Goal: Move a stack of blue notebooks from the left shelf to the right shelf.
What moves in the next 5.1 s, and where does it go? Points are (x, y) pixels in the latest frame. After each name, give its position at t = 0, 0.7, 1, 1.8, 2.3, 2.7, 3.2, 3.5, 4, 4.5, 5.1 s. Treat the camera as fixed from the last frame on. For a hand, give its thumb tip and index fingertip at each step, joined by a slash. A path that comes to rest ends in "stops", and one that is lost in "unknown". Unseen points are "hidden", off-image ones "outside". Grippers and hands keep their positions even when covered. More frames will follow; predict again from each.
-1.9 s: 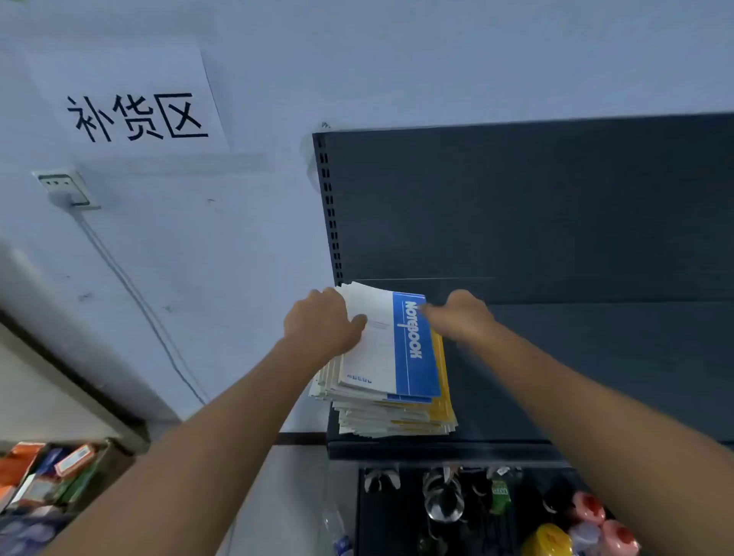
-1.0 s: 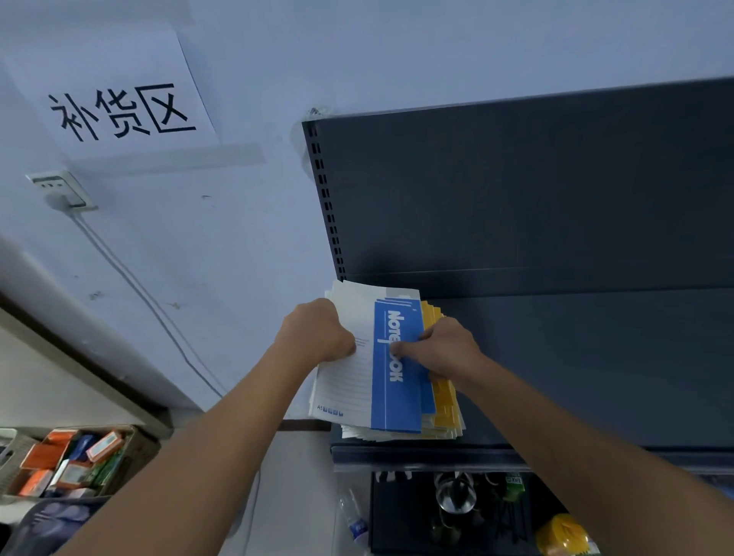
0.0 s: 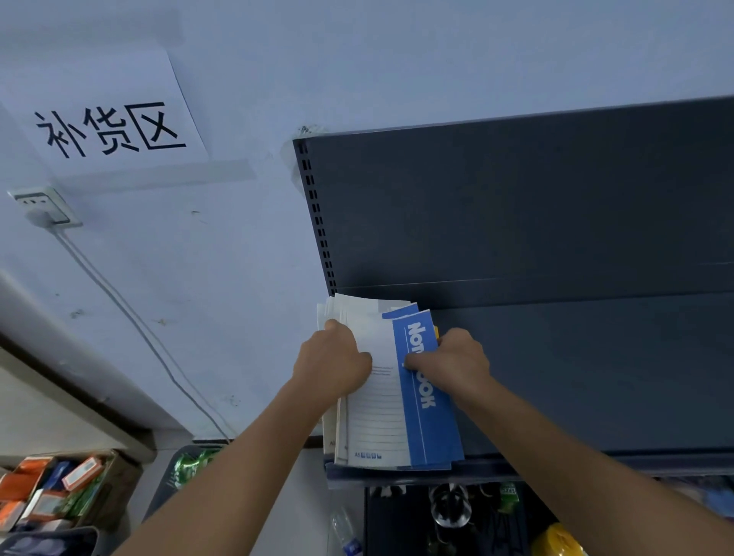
stack of blue and white notebooks: (398, 392) (382, 409) (377, 413) (444, 350) (710, 391) outside outside outside outside outside outside
left hand: (365, 347)/(342, 333) (358, 355)/(344, 348) (354, 355)/(328, 343) (415, 302)/(393, 285) (662, 341)/(632, 311) outside outside outside outside outside outside
right hand: (404, 358)/(424, 356) (398, 365)/(408, 374) (394, 368)/(410, 376) (460, 316)/(470, 309) (729, 360)/outside outside outside outside outside outside outside

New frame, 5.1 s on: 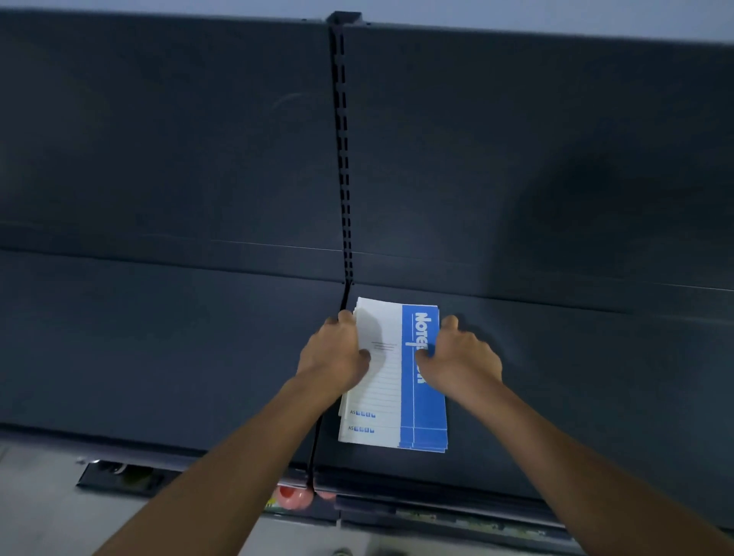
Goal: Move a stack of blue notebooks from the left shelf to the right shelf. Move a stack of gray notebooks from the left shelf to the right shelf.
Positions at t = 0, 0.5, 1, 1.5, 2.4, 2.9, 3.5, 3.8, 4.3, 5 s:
left hand: (363, 347)/(351, 325) (287, 333)/(281, 318) (27, 372)/(41, 356) outside outside outside outside outside outside outside
right hand: (424, 344)/(445, 336) (323, 323)/(331, 303) (94, 354)/(106, 322) outside outside outside outside outside outside outside

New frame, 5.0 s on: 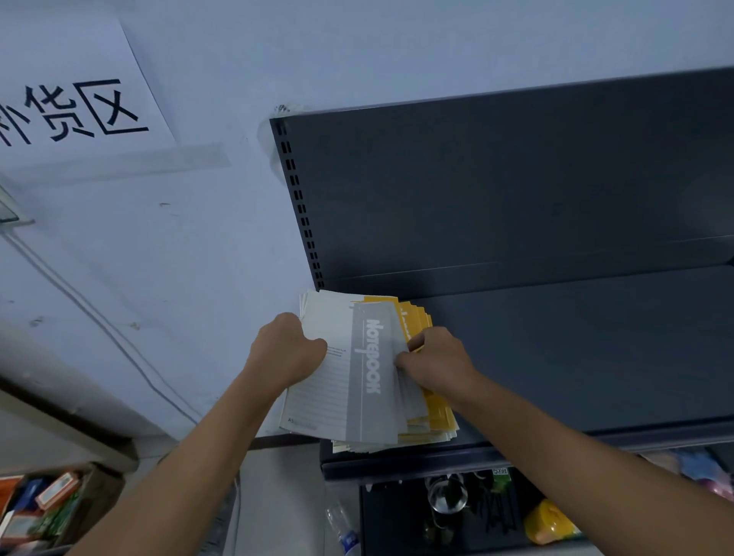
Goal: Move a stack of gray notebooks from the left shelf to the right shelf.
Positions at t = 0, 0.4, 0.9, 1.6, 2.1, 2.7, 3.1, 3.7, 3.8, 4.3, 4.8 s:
stack of gray and white notebooks: (350, 369) (339, 363) (344, 341) (512, 336) outside outside outside outside outside outside outside
left hand: (315, 340)/(303, 347) (310, 330)/(294, 321) (315, 306)/(309, 304) (480, 300)/(457, 279) outside outside outside outside outside outside outside
right hand: (401, 357)/(414, 354) (406, 353)/(410, 335) (388, 307)/(405, 306) (530, 323)/(549, 307) outside outside outside outside outside outside outside

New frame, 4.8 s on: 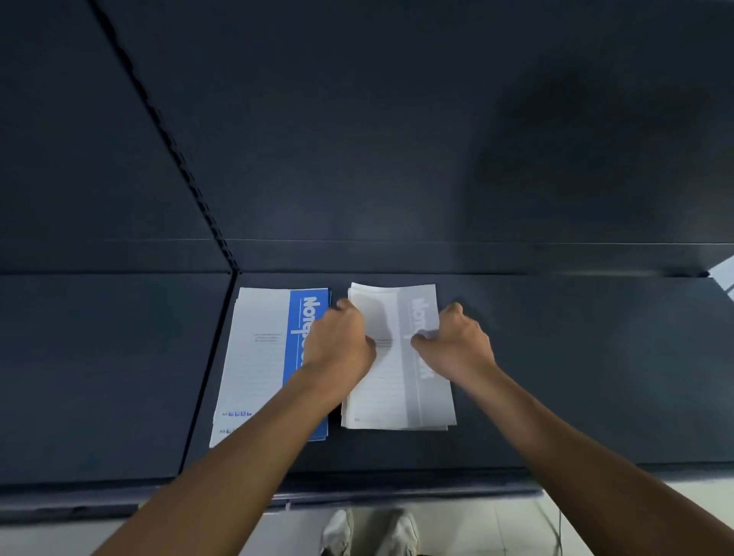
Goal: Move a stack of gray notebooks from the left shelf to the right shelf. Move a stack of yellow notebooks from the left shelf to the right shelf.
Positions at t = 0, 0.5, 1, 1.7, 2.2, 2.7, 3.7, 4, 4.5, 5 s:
stack of gray and white notebooks: (396, 357) (393, 360) (335, 311) stops
left hand: (358, 334)/(346, 316) (357, 315)/(347, 310) (190, 342)/(189, 335) outside outside outside outside outside outside outside
right hand: (421, 331)/(442, 328) (432, 322)/(447, 313) (293, 315)/(292, 294) outside outside outside outside outside outside outside

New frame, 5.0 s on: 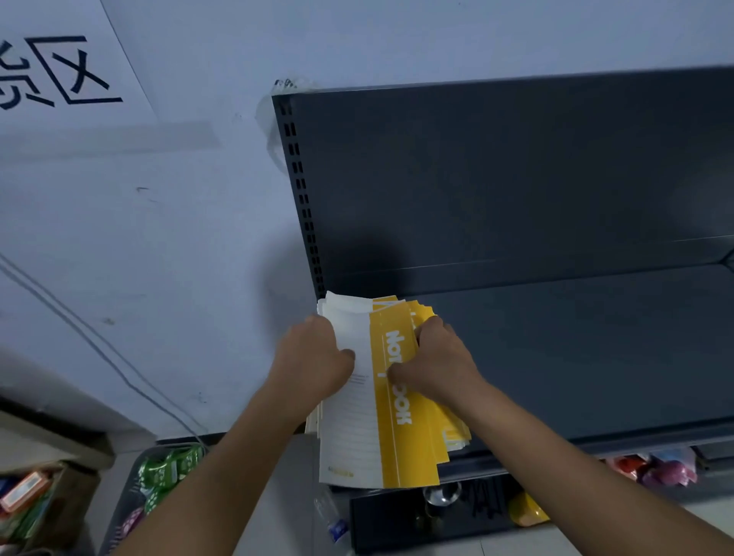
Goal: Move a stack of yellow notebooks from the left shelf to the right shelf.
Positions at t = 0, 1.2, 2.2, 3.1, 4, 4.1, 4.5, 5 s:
stack of yellow and white notebooks: (376, 395) (384, 406) (384, 400) (441, 343) outside outside outside outside
left hand: (346, 343)/(329, 338) (347, 336)/(327, 356) (350, 336)/(336, 355) (414, 300)/(392, 268) outside outside outside outside
right hand: (388, 370)/(417, 334) (384, 368)/(424, 353) (389, 363)/(423, 358) (458, 311)/(474, 313) outside outside outside outside

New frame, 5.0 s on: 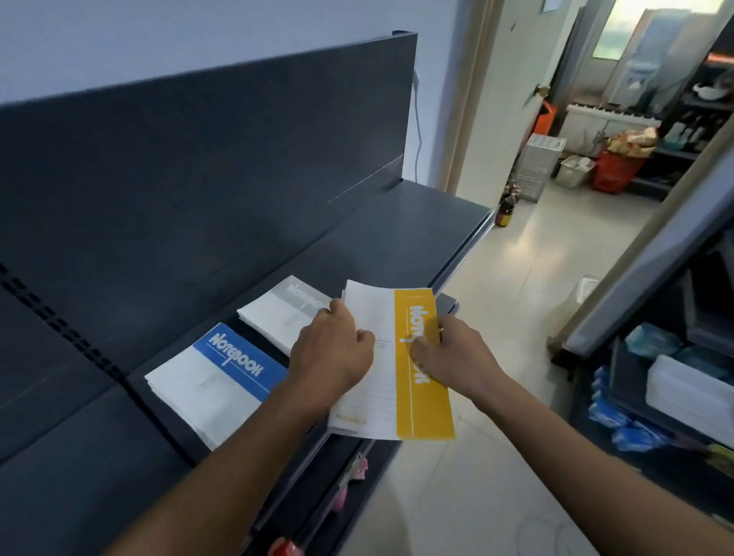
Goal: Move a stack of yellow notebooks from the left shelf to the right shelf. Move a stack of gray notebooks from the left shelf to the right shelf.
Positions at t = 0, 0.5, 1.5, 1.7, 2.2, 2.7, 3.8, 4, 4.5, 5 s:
stack of yellow and white notebooks: (390, 361) (414, 298) (363, 271) (362, 272) (367, 274) (367, 274) hidden hidden hidden hidden
left hand: (362, 323)/(344, 310) (383, 275)/(371, 269) (338, 272)/(321, 270) (338, 270)/(319, 270) (326, 255)/(312, 255) (265, 320)/(251, 324) unknown
right hand: (417, 338)/(424, 342) (432, 283)/(430, 277) (370, 254)/(370, 250) (368, 248)/(370, 248) (344, 234)/(333, 231) (283, 294)/(265, 294) unknown

